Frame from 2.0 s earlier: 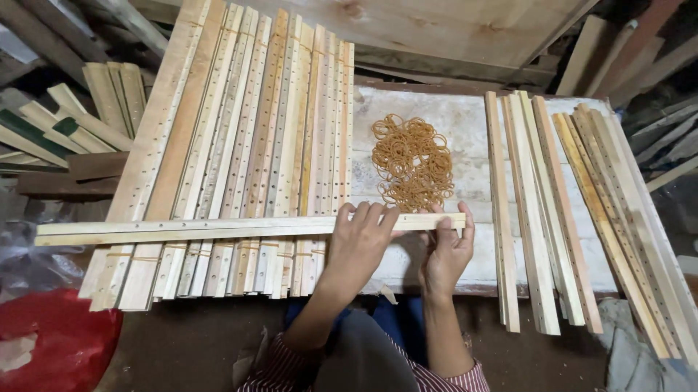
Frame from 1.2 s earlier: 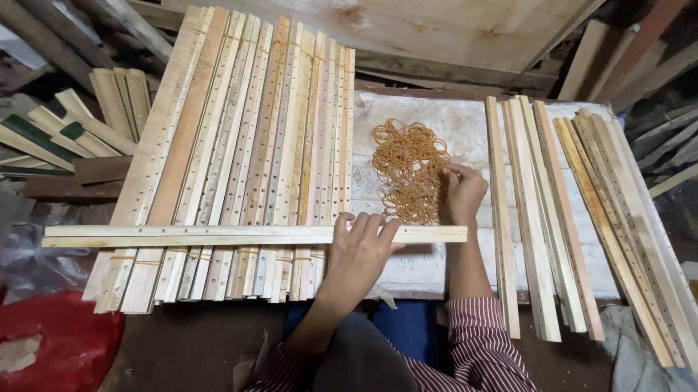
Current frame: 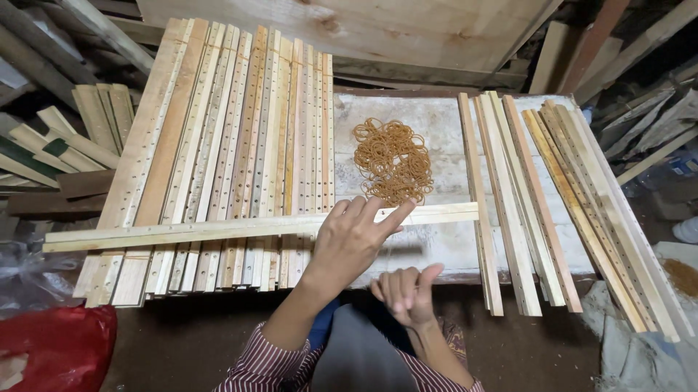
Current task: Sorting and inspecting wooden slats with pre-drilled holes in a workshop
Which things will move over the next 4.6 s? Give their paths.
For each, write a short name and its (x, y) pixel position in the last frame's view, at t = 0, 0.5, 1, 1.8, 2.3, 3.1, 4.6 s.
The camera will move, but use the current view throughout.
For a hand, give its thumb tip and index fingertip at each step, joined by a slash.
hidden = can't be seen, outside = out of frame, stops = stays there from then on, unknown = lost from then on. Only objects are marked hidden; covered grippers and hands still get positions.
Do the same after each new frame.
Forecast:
pale wooden slat pair: (262, 226) (239, 191) (384, 107) (450, 131) (446, 142) (534, 201) (251, 204)
tan rubber band: (439, 223) (430, 244) (450, 252) (415, 263) (420, 266) hidden (126, 200)
left hand: (362, 218)/(408, 198) (406, 245)/(425, 235) (416, 229)/(456, 210) (442, 231)/(438, 208) (440, 237)/(441, 217) (432, 266)/(442, 235) (394, 216)/(387, 197)
right hand: (436, 267)/(409, 307) (463, 255)/(454, 237) (448, 264)/(442, 250) (413, 261)/(400, 264) (410, 263)/(400, 260) (490, 225)/(507, 202) (477, 187)/(454, 178)

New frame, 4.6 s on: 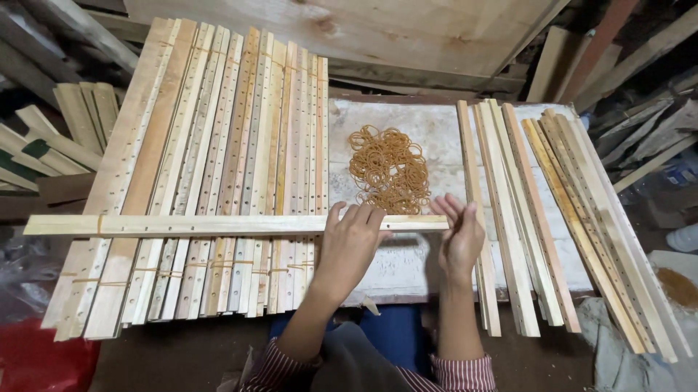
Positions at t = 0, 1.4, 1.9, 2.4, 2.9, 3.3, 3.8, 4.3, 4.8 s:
pale wooden slat pair: (238, 224) (257, 225) (265, 232) (236, 142) (381, 131) (421, 148) (420, 147) (433, 155) (426, 156)
tan rubber band: (100, 224) (97, 219) (98, 215) (80, 40) hidden hidden hidden hidden hidden
tan rubber band: hidden (450, 232) (430, 251) (424, 273) (416, 261) (415, 270) (407, 277) (405, 288) (404, 291)
left hand: (389, 237)/(382, 217) (403, 249)/(400, 223) (414, 261)/(422, 240) (403, 265)/(409, 264) (418, 223)/(394, 188) (426, 248)/(416, 215) (418, 244)/(413, 213) (422, 253)/(420, 226) (418, 258)/(416, 231)
right hand: (476, 206)/(452, 195) (443, 251)/(434, 209) (488, 271)/(475, 271) (442, 287)/(439, 265) (419, 286)/(421, 266) (411, 264)/(401, 258) (405, 275)/(391, 267) (417, 264)/(389, 272) (399, 288)/(385, 281)

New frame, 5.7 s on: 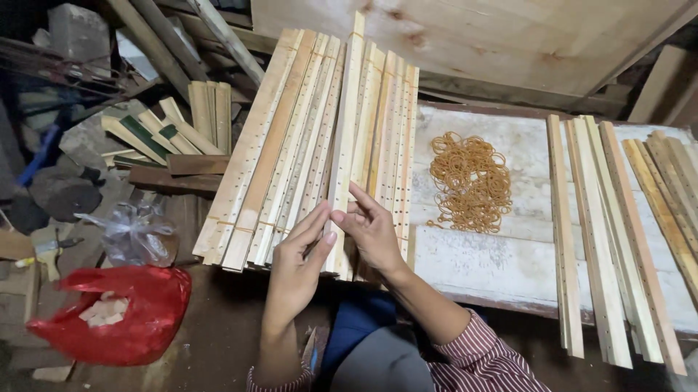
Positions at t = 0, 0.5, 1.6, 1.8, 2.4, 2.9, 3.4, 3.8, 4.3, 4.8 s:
pale wooden slat pair: (346, 136) (330, 144) (320, 140) stops
pinkish drilled wooden slat: (678, 212) (678, 212) (678, 212) (678, 212) (678, 212) (678, 212) outside outside outside (588, 183)
tan rubber band: (358, 35) (346, 54) stops
left hand: (334, 235)/(330, 208) (315, 241)/(306, 207) (365, 234)/(371, 218) (469, 256)/(479, 246) (579, 313)/(595, 297) (576, 315)/(589, 303) (571, 313)/(585, 302) (571, 318)/(584, 306) (576, 310)/(586, 297) (528, 276)/(522, 254)
right hand: (337, 218)/(353, 188) (314, 209)/(334, 168) (370, 225)/(368, 207) (456, 264)/(450, 251) (666, 331)/(672, 326) (690, 332)/outside (674, 330)/outside (693, 334)/outside (679, 323)/(695, 325) (519, 289)/(526, 292)

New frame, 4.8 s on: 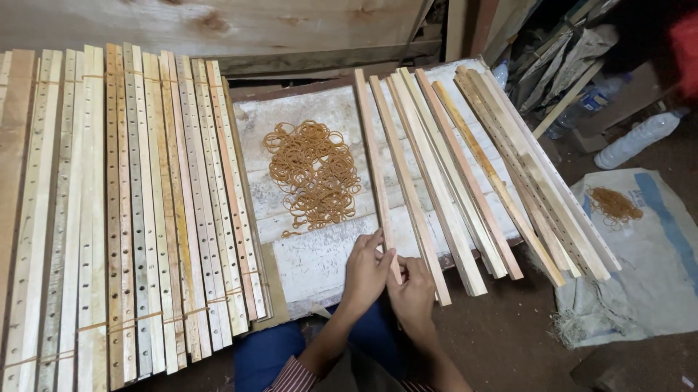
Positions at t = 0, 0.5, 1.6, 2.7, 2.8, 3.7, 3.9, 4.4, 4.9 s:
pinkish drilled wooden slat: (376, 174) (364, 176) (361, 197) (359, 201) (359, 201) (371, 207) (394, 176) (292, 245) (173, 263)
yellowish drilled wooden slat: (494, 179) (494, 179) (499, 140) (362, 183) (364, 183) (380, 207) (404, 180) (298, 251) (180, 269)
left hand: (392, 250)/(383, 229) (377, 252)/(370, 233) (406, 259)/(406, 240) (368, 251)/(365, 233) (369, 251)/(365, 233) (379, 280)/(364, 255) (357, 290)/(352, 267) (180, 333)/(186, 284) (43, 358)/(51, 313)
right hand: (390, 265)/(397, 263) (374, 266)/(382, 262) (490, 245)/(503, 237) (372, 260)/(382, 244) (373, 263)/(382, 244) (366, 252)/(358, 245) (375, 223)/(373, 205) (466, 192)/(454, 181) (361, 201)/(371, 179)

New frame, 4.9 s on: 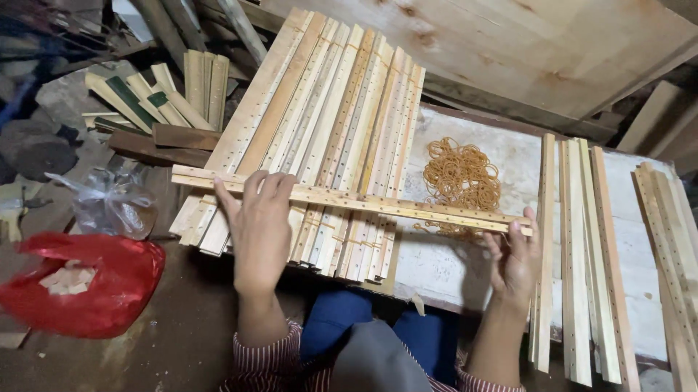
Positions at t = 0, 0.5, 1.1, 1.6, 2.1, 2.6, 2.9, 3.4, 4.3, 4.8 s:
pinkish drilled wooden slat: (354, 197) (323, 198) (318, 205) (319, 206) (319, 205) (305, 206) (307, 208) (315, 205) (317, 206) (313, 140)
yellowish drilled wooden slat: (354, 205) (323, 205) (314, 214) (315, 215) (315, 214) (303, 216) (305, 217) (313, 214) (315, 215) (306, 150)
tan rubber band: hidden hidden hidden (490, 199) (498, 200) (496, 242) (498, 242) (504, 256) (478, 263) (466, 269)
left hand: (274, 210)/(295, 184) (346, 212)/(374, 179) (455, 255)/(456, 231) (462, 253)/(456, 233) (460, 252)/(456, 230) (461, 249)/(457, 229) (459, 251)/(456, 229) (459, 252)/(457, 232) (465, 255)/(483, 240) (464, 254)/(475, 260)
right hand: (516, 231)/(529, 218) (495, 221)/(512, 214) (546, 238)/(520, 224) (483, 198)/(485, 198) (498, 197)/(501, 198) (515, 230)/(502, 230) (508, 236)/(503, 242) (519, 267)/(513, 240) (519, 282)/(507, 271) (482, 286)/(479, 276)

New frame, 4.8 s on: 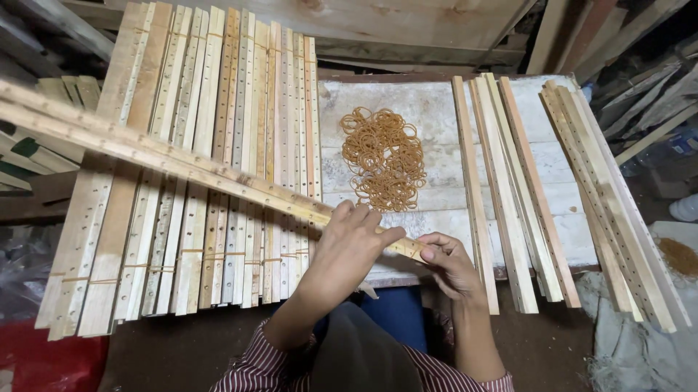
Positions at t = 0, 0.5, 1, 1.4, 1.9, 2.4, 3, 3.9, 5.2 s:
pinkish drilled wooden slat: (191, 159) (367, 94) (412, 123) (422, 127) (422, 134) (444, 145) (514, 177) (247, 198) (220, 218)
yellowish drilled wooden slat: (188, 172) (357, 98) (404, 123) (412, 127) (414, 134) (436, 143) (518, 187) (249, 208) (220, 228)
tan rubber band: (398, 244) (425, 237) (415, 247) (413, 255) (409, 260) (411, 280) hidden hidden (53, 225)
left hand: (383, 237)/(397, 239) (422, 210)/(409, 181) (426, 230)/(421, 207) (423, 239)/(421, 216) (421, 240)/(419, 220) (428, 268)/(428, 246) (402, 260)/(410, 229) (140, 237)/(149, 201) (378, 233)/(375, 211)
right hand: (422, 251)/(419, 240) (429, 247)/(429, 238) (422, 240)/(421, 229) (410, 253)/(407, 241) (408, 259)/(400, 261) (430, 234)/(418, 222) (470, 209)/(462, 195) (427, 185)/(449, 158) (475, 194)/(439, 181)

